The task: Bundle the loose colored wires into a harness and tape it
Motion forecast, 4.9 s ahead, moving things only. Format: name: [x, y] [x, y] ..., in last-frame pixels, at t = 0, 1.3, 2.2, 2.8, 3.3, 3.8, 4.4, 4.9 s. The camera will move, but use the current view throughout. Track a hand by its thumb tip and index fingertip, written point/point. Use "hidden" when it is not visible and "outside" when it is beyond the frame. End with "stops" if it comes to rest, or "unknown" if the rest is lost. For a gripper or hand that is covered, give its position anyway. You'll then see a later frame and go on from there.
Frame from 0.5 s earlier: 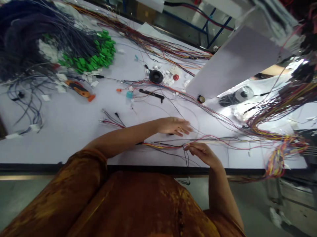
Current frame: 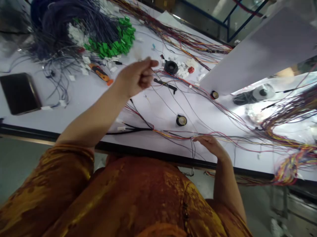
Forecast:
colored wire harness with black taped branches: [154, 130] [159, 132] [157, 131] stops
left hand: [151, 62]/[155, 69] [146, 129]/[145, 127] [145, 91]/[144, 93] [143, 90]/[144, 92] [142, 89]/[142, 92] [137, 85]/[133, 90] [133, 86]/[127, 93] [148, 111]/[149, 112]
right hand: [196, 139]/[193, 142] [145, 118]/[144, 116] [150, 106]/[145, 109] [147, 105]/[143, 110] [145, 104]/[143, 108] [138, 90]/[142, 96] [152, 87]/[153, 94] [150, 89]/[153, 94]

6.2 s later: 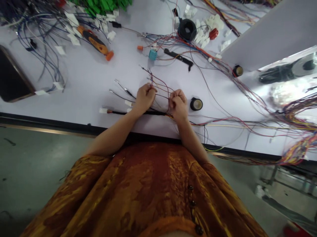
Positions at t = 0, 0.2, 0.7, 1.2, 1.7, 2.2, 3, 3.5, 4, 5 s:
small white plastic connector: hidden hidden hidden hidden hidden hidden [141, 77] [146, 80] [148, 82] [144, 81]
left hand: [155, 92]/[155, 93] [155, 89]/[156, 91] [151, 85]/[153, 86] [161, 95]/[159, 98] [151, 102]/[155, 101] [142, 68]/[146, 83] [142, 72]/[143, 76] [145, 79]/[146, 79] [148, 82]/[149, 83] [145, 78]/[145, 82]
right hand: [171, 97]/[174, 98] [166, 96]/[170, 100] [183, 85]/[177, 97] [174, 89]/[173, 93] [181, 63]/[177, 70] [153, 78]/[155, 81] [156, 79]/[157, 83] [156, 79]/[156, 83] [153, 81]/[156, 86] [156, 82]/[153, 86]

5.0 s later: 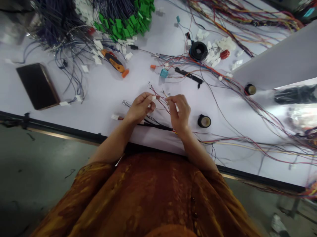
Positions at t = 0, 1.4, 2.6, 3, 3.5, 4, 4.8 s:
colored wire harness with black taped branches: [173, 130] [173, 130] [173, 129] [173, 129] [173, 129] [172, 130] [164, 130]
small white plastic connector: [154, 98] [156, 99] [157, 101] [158, 102] [158, 104] [152, 100] [146, 104]
left hand: [155, 96]/[155, 99] [156, 97]/[157, 98] [158, 100]/[160, 99] [159, 100]/[157, 101] [161, 103]/[158, 104] [155, 98]/[154, 99] [144, 104]/[141, 108]
right hand: [165, 101]/[163, 104] [162, 100]/[162, 105] [164, 100]/[165, 107] [163, 102]/[164, 106] [162, 103]/[164, 108] [157, 99]/[158, 104] [154, 114]/[153, 116]

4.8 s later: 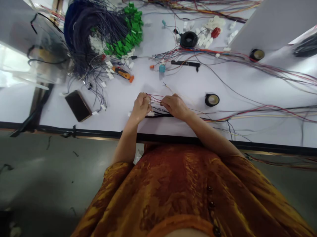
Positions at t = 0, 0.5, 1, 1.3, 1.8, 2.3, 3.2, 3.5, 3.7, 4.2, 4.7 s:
colored wire harness with black taped branches: [173, 115] [174, 117] [178, 117] [182, 116] [181, 115] [181, 114] [182, 114] [183, 113] [186, 113] [182, 115] [185, 112]
black electrical tape roll: [212, 100] [212, 100] [212, 100] [211, 100] [185, 97] [166, 95] [177, 96] [168, 91] [177, 92] [184, 102] [170, 92]
small white plastic connector: [152, 94] [148, 96] [145, 98] [143, 94] [140, 91] [142, 88] [146, 93] [157, 98] [144, 92] [149, 84] [167, 122]
left hand: [150, 96]/[149, 99] [153, 97]/[150, 98] [159, 99]/[158, 101] [156, 96]/[155, 98] [154, 95]/[152, 97] [156, 92]/[156, 95] [160, 91]/[158, 93] [169, 96]/[167, 98] [161, 92]/[160, 96] [174, 88]/[171, 94] [178, 110]/[177, 113]
right hand: [161, 103]/[161, 106] [164, 101]/[162, 105] [172, 100]/[167, 100] [211, 95]/[213, 93] [187, 95]/[186, 92] [159, 82]/[166, 90] [176, 100]/[175, 92] [171, 94]/[173, 92] [177, 93]/[178, 89] [181, 106]/[180, 96] [174, 93]/[178, 93]

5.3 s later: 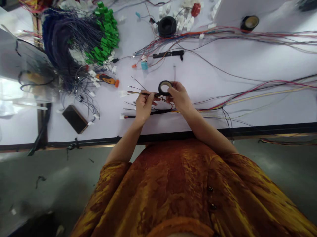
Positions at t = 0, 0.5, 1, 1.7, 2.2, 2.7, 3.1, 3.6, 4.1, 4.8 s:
colored wire harness with black taped branches: [172, 110] [168, 109] [175, 109] [171, 108] [171, 108] [171, 111] [173, 110] [173, 112] [165, 112] [170, 110]
black electrical tape roll: [166, 88] [158, 105] [153, 93] [152, 91] [154, 90] [169, 92] [169, 97] [172, 100] [183, 91] [200, 79]
small white plastic connector: [123, 93] [119, 72] [149, 117] [150, 124] [143, 128] [121, 97] [126, 77] [127, 90] [122, 95] [114, 90]
left hand: [154, 92]/[152, 95] [154, 85]/[149, 90] [160, 99]/[159, 101] [158, 103]/[160, 101] [158, 106]/[159, 108] [159, 95]/[157, 95] [155, 89]/[154, 92] [165, 97]/[163, 98] [160, 95]/[158, 97] [155, 94]/[155, 96]
right hand: [166, 87]/[170, 84] [159, 111]/[156, 97] [161, 90]/[162, 98] [154, 97]/[150, 94] [149, 82]/[153, 84] [169, 89]/[166, 87] [164, 102]/[162, 95] [169, 103]/[166, 98] [160, 102]/[164, 109] [157, 98]/[160, 100]

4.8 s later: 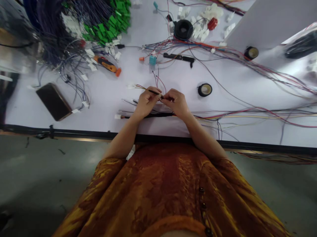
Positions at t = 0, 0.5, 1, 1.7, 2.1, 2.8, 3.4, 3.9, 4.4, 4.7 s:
small white plastic connector: [131, 86] [133, 71] [137, 74] [133, 89] [134, 105] stops
left hand: [162, 95]/[161, 97] [155, 93]/[153, 91] [156, 109]/[156, 109] [168, 104]/[166, 104] [164, 103]/[164, 103] [167, 111]/[166, 103] [169, 117]/[171, 116] [168, 121]/[166, 113] [168, 119]/[164, 115] [210, 101]/[211, 99]
right hand: [162, 100]/[165, 102] [164, 100]/[164, 93] [169, 93]/[168, 92] [198, 119]/[198, 112] [214, 117]/[213, 118] [230, 131]/[232, 134] [287, 123]/[279, 124] [206, 132]/[213, 104] [218, 117]/[219, 110] [221, 111]/[220, 110]

